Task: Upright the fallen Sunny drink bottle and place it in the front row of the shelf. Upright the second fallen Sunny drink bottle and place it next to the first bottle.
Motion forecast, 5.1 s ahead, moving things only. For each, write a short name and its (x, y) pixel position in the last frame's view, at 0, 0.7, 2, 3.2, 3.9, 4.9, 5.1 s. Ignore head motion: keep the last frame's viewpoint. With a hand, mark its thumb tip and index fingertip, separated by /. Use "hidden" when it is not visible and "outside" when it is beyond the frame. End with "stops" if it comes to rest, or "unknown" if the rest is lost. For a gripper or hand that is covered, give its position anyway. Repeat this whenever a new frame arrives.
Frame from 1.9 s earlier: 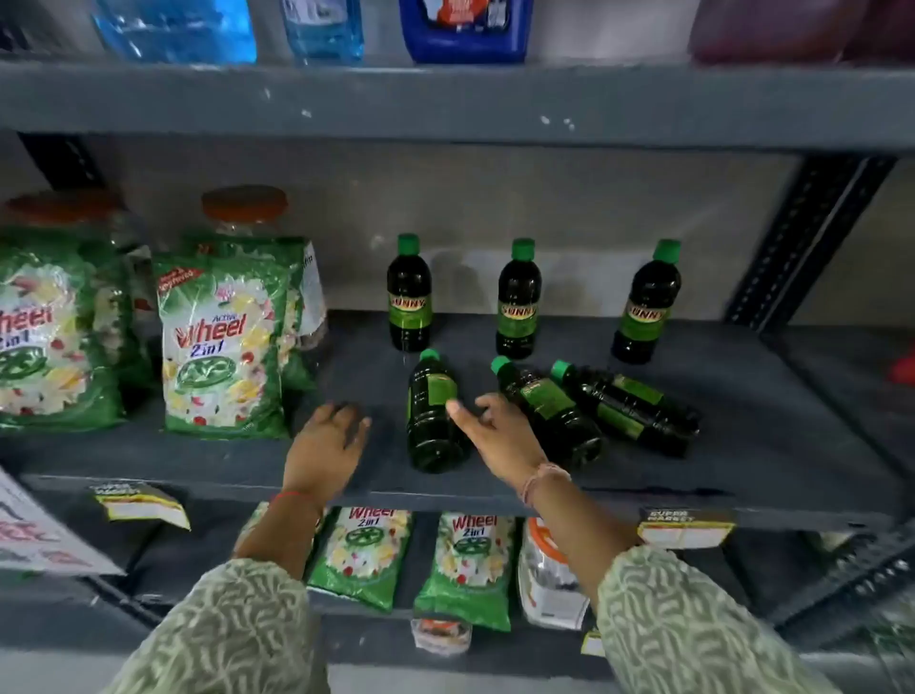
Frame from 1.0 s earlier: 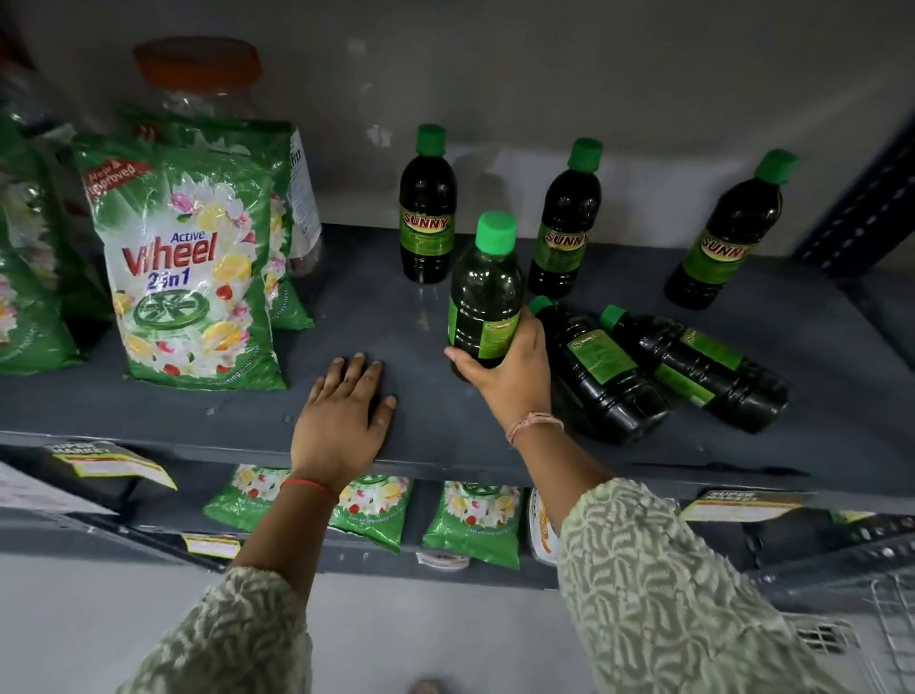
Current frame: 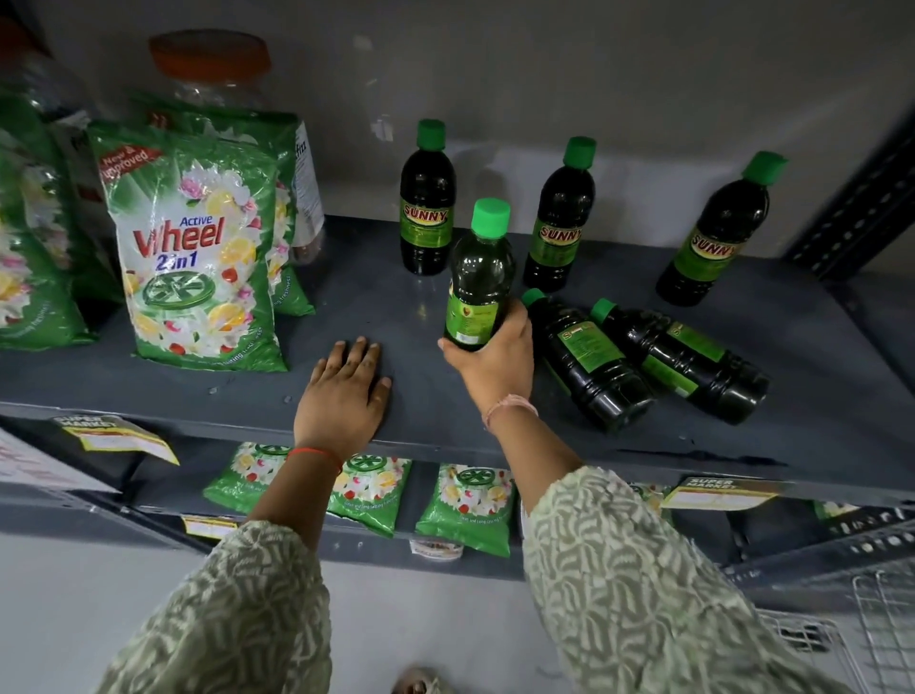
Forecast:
dark Sunny bottle with green cap: (479, 280) (481, 293) (483, 359) stops
dark Sunny bottle with green cap: (588, 359) (588, 359) (588, 359) (580, 297) (574, 299) (589, 361) (589, 364)
right hand: (438, 342)/(498, 303) (465, 365)/(495, 313) (489, 439)/(540, 380) (537, 354)/(607, 322) (549, 372)/(593, 336) (551, 434)/(588, 396) (555, 439)/(591, 393)

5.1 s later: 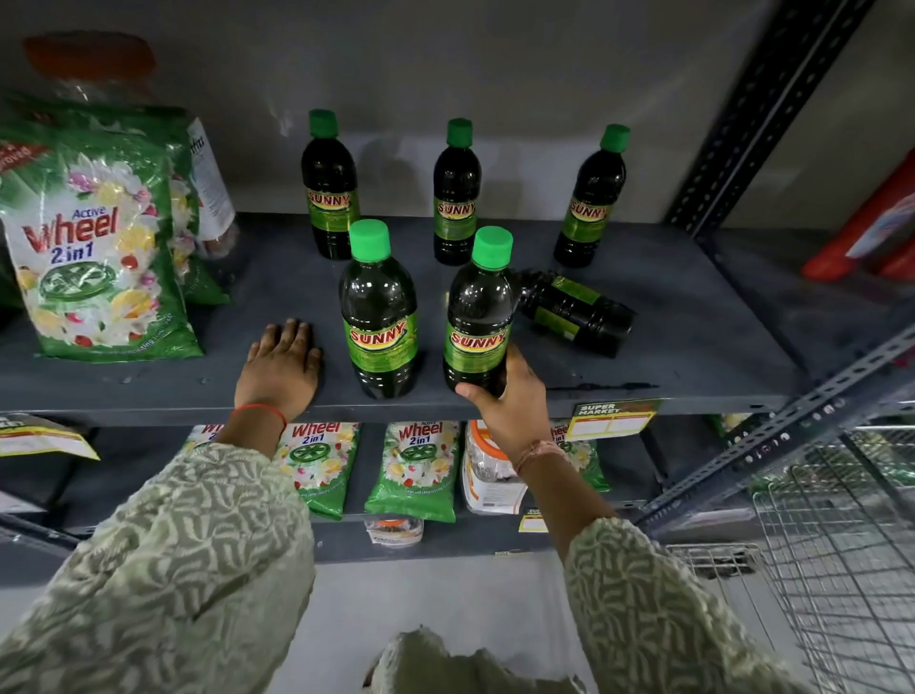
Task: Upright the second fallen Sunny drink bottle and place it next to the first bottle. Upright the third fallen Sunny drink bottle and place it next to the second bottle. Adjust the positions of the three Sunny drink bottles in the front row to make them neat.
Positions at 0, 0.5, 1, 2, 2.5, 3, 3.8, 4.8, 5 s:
dark Sunny bottle with green cap: (569, 310) (569, 310) (548, 266) (541, 273) (546, 275) (555, 307) (557, 317) (660, 318) (664, 319)
left hand: (314, 347)/(302, 319) (319, 351)/(307, 323) (331, 356)/(321, 325) (334, 354)/(326, 323) (336, 353)/(325, 322) (335, 351)/(325, 321) (444, 425)/(414, 407) (508, 387)/(460, 358) (510, 387)/(461, 358)
right hand: (459, 386)/(489, 343) (474, 378)/(533, 324) (528, 300)/(576, 263) (536, 337)/(558, 297) (522, 341)/(563, 294) (525, 373)/(563, 338) (516, 396)/(572, 334) (620, 387)/(654, 350) (625, 389)/(659, 352)

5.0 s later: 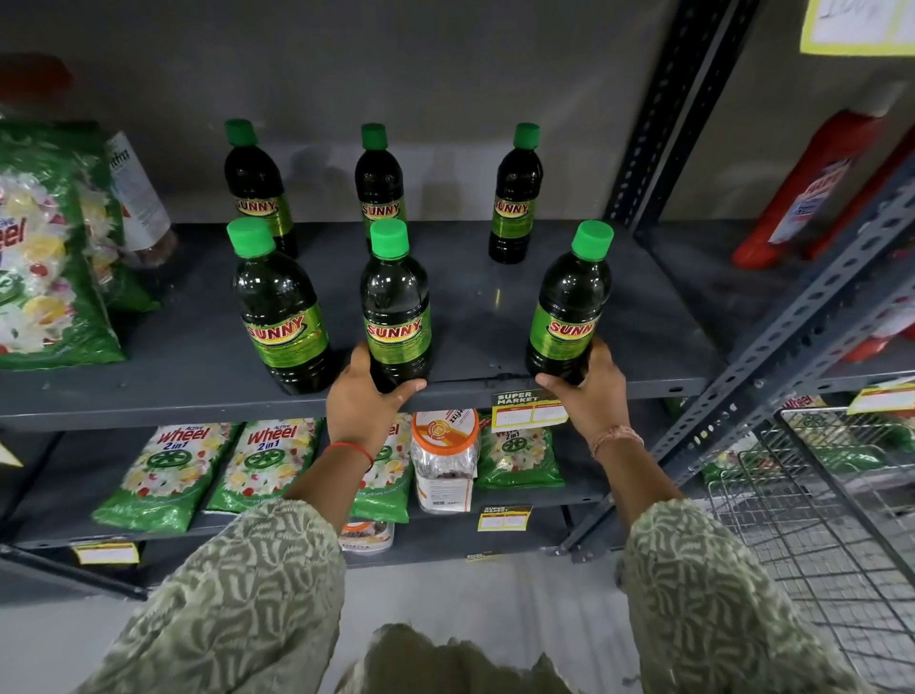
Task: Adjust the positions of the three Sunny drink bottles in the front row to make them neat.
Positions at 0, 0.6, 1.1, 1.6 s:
dark Sunny bottle with green cap: (279, 310) (280, 312) (204, 312) (183, 311)
left hand: (424, 378)/(377, 352) (335, 378)/(255, 341) (263, 378)/(209, 350) (240, 386)/(179, 345)
right hand: (540, 377)/(573, 339) (379, 396)/(423, 324) (377, 381)/(410, 335) (378, 382)/(407, 339)

